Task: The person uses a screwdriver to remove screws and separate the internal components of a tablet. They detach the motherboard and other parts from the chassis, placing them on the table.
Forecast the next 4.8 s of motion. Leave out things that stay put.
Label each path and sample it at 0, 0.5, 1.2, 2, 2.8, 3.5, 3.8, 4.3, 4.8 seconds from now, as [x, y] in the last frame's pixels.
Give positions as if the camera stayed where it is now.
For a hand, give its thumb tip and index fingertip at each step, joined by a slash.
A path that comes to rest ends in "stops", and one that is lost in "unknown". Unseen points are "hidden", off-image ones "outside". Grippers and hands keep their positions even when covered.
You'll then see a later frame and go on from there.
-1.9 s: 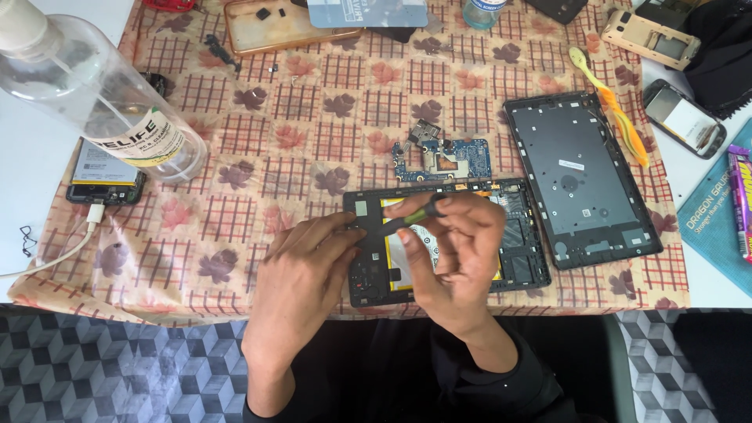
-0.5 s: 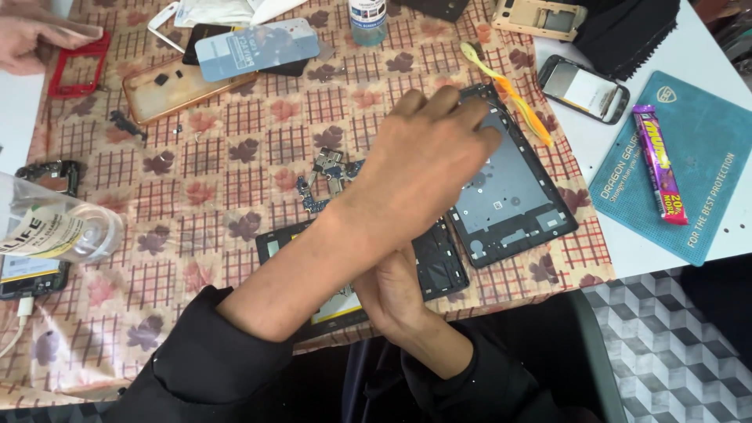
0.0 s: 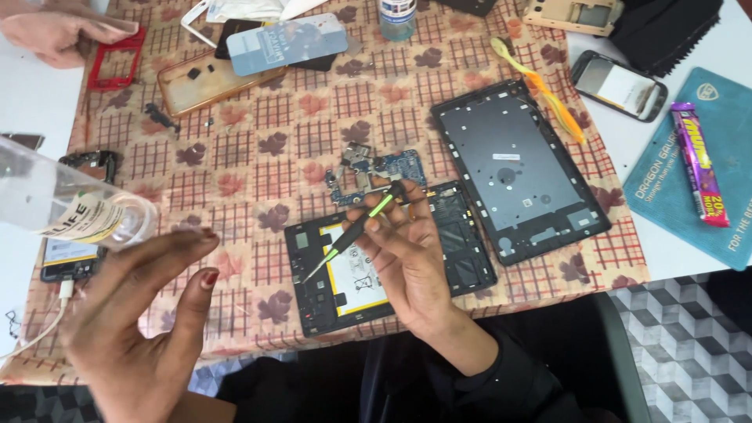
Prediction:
black and green screwdriver: [351, 233] [296, 264] [283, 243] [290, 194] [291, 190] [290, 203] [290, 208] [288, 205] [296, 199]
left hand: [209, 261]/[205, 241] [250, 266]/[246, 248] [262, 269]/[254, 246] [299, 267]/[264, 215] [302, 269]/[269, 216] [303, 267]/[269, 215] [295, 263]/[271, 215] [293, 263]/[287, 231] [291, 261]/[291, 233]
right hand: [373, 227]/[396, 182] [292, 279]/[315, 240] [291, 247]/[301, 208] [295, 203]/[287, 159] [294, 206]/[287, 160] [289, 220]/[286, 169] [289, 223]/[281, 172] [289, 218]/[283, 177] [287, 216]/[288, 170]

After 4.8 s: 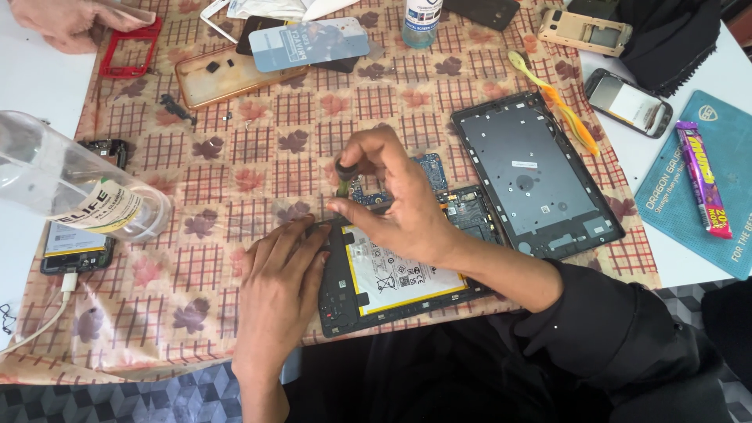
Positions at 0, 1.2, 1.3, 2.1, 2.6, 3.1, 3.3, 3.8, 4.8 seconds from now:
black and green screwdriver: [342, 192] [338, 195] [350, 180] [359, 182] [373, 150] [384, 140] [383, 143] [389, 134] [487, 72]
black plastic speaker cover: [335, 278] [335, 278] [335, 278] [335, 278] [335, 278] [333, 276] [331, 278] [285, 262] [257, 193]
left hand: [323, 256]/[323, 228] [320, 252]/[318, 243] [312, 253]/[308, 245] [549, 144]/[587, 85] [353, 282]/[335, 238] [318, 328]/[336, 217] [324, 308]/[336, 215] [282, 261]/[290, 230] [395, 136]/[395, 128]
right hand: [329, 208]/[338, 162] [344, 208]/[352, 157] [354, 190]/[372, 137] [352, 205]/[370, 156] [382, 137]/[410, 91] [398, 130]/[423, 79] [397, 133]/[420, 82] [402, 122]/[427, 75] [512, 55]/outside

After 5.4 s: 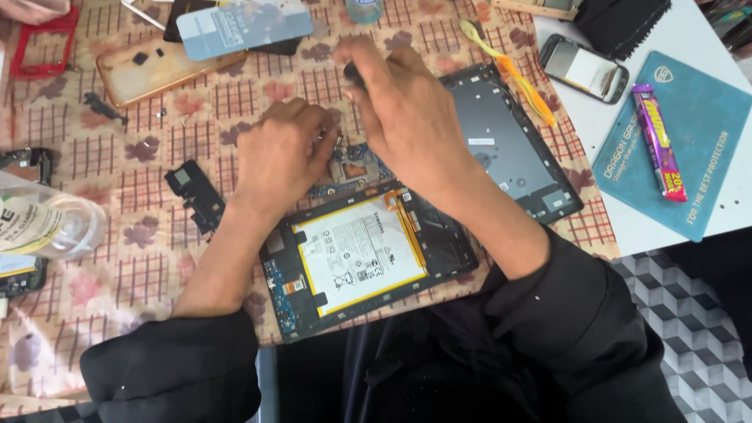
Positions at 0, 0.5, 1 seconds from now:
black and green screwdriver: [350, 80] [364, 104] hidden
left hand: [332, 136]/[326, 125] [351, 180]/[345, 154] [357, 189]/[361, 142]
right hand: [358, 89]/[345, 54] [378, 106]/[375, 92] [415, 99]/[406, 72]

